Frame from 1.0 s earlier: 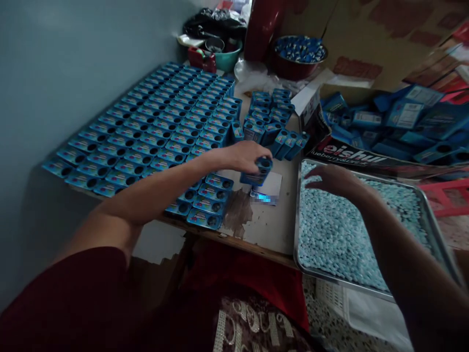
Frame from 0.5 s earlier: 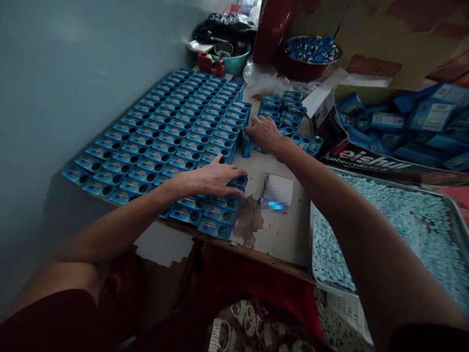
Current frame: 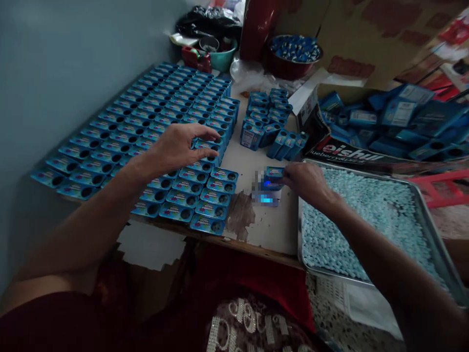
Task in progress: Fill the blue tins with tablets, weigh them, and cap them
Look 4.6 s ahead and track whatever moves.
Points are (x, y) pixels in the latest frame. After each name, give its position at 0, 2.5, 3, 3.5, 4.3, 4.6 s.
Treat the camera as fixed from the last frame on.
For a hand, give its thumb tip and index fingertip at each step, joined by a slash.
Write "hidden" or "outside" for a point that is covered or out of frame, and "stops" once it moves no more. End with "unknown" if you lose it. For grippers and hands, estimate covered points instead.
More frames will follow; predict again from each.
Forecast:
blue tin: (273, 178) (253, 57) (246, 79) (241, 99) hidden hidden
blue tin: (250, 137) (250, 137) (250, 137) (253, 135) (255, 152) (259, 153)
handful of pale blue tablets: hidden hidden hidden (351, 201) (366, 209) (360, 208)
left hand: (219, 150)/(220, 138) (250, 68)/(251, 52) unknown

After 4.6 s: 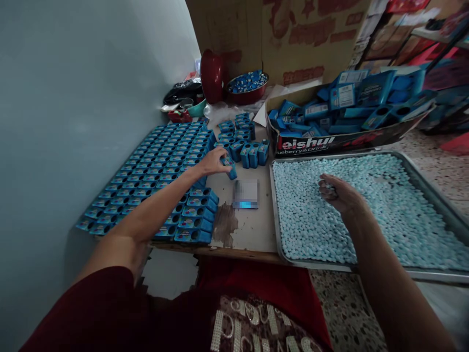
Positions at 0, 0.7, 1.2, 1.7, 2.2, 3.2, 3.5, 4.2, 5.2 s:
blue tin: (229, 167) (253, 170) (272, 172) (294, 176) (256, 177) (241, 183) (241, 183) (246, 182) (275, 176)
handful of pale blue tablets: (328, 189) (312, 186) (294, 164) (313, 167) (325, 191) (316, 186) hidden hidden hidden
right hand: (316, 175)/(324, 178) (304, 171)/(312, 178) (304, 136)/(297, 156) (340, 137)/(324, 159) (319, 181)/(320, 186) (311, 189)/(316, 188) (296, 189)/(310, 192) (301, 184)/(304, 181) (283, 169)/(280, 179)

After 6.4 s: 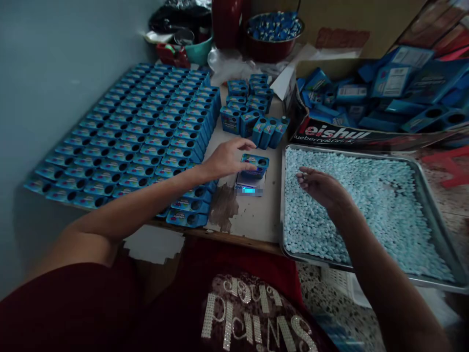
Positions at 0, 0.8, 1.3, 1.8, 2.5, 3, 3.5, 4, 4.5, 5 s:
blue tin: (254, 165) (251, 166) (258, 165) (212, 158) hidden hidden hidden hidden hidden hidden
blue tin: (267, 133) (267, 133) (267, 133) (262, 146) (253, 166) stops
few pale blue tablets: (302, 177) (274, 160) (291, 154) hidden hidden hidden hidden hidden hidden hidden
pinch of pale blue tablets: hidden hidden hidden hidden hidden hidden hidden (305, 166) (269, 154) (266, 159)
left hand: (256, 166)/(255, 148) (234, 154)/(231, 144) (255, 169)/(267, 161) (216, 161)/(229, 158) (224, 171)/(229, 157) (243, 165)/(247, 148) (246, 172)/(254, 148) (244, 175)/(254, 155) (237, 168)/(245, 153) (238, 165)/(245, 152)
right hand: (302, 176)/(302, 169) (266, 156)/(268, 154) (287, 156)/(288, 155) unknown

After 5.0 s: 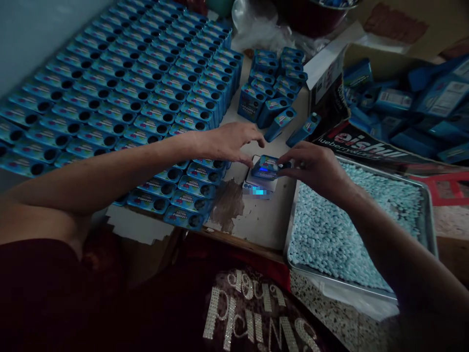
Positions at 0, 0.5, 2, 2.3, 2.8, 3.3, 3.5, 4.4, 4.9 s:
blue tin: (268, 167) (268, 167) (267, 30) (242, 37) hidden hidden hidden hidden hidden
blue tin: (251, 104) (251, 104) (251, 104) (251, 104) (251, 104) (251, 114) (269, 145) (273, 172) (273, 172)
pinch of pale blue tablets: (290, 164) hidden (331, 186) (331, 187) (330, 188) (337, 197) (340, 201) (307, 153) (308, 154)
left hand: (256, 165)/(264, 149) (273, 166)/(272, 158) (265, 41)/(278, 14) (244, 43)/(252, 32) (256, 72)/(252, 66) (249, 115)/(258, 100) (264, 150)/(275, 131) (252, 124)/(247, 113) (255, 162)/(269, 133)

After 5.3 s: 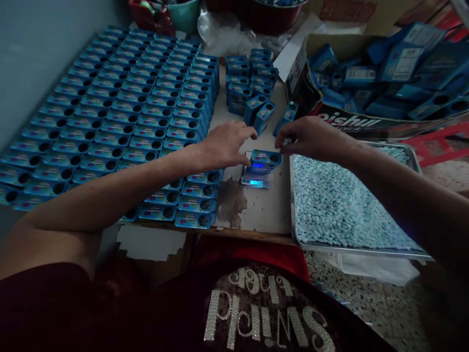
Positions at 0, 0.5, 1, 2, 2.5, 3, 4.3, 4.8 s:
pinch of pale blue tablets: hidden hidden hidden (288, 147) (292, 145) (327, 180) hidden hidden
left hand: (252, 161)/(257, 141) (256, 160)/(258, 141) (257, 152)/(251, 137) (244, 155)/(243, 142) (243, 151)/(242, 139) (255, 154)/(256, 139) (246, 159)/(251, 143) (246, 160)/(254, 142)
right hand: (273, 150)/(273, 150) (277, 154)/(266, 159) (302, 199)/(297, 185) (282, 155)/(276, 156) (281, 150)/(280, 147) (320, 178)/(322, 175) (275, 148)/(268, 152) (283, 146)/(271, 146)

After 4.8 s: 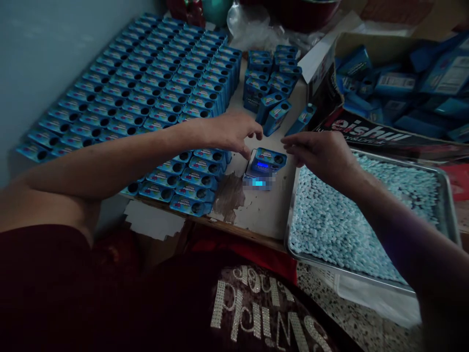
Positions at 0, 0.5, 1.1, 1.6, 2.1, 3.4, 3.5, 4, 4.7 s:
blue tin: (268, 161) (250, 151) (227, 137) (226, 140) hidden hidden hidden hidden hidden
blue tin: (277, 117) (277, 117) (277, 117) (269, 158) stops
pinch of pale blue tablets: hidden hidden hidden hidden hidden hidden (318, 159) (288, 151) hidden
right hand: (289, 147)/(277, 146) (302, 151)/(292, 149) (287, 114)/(285, 116) (275, 157)/(279, 158) (310, 175)/(311, 158) unknown

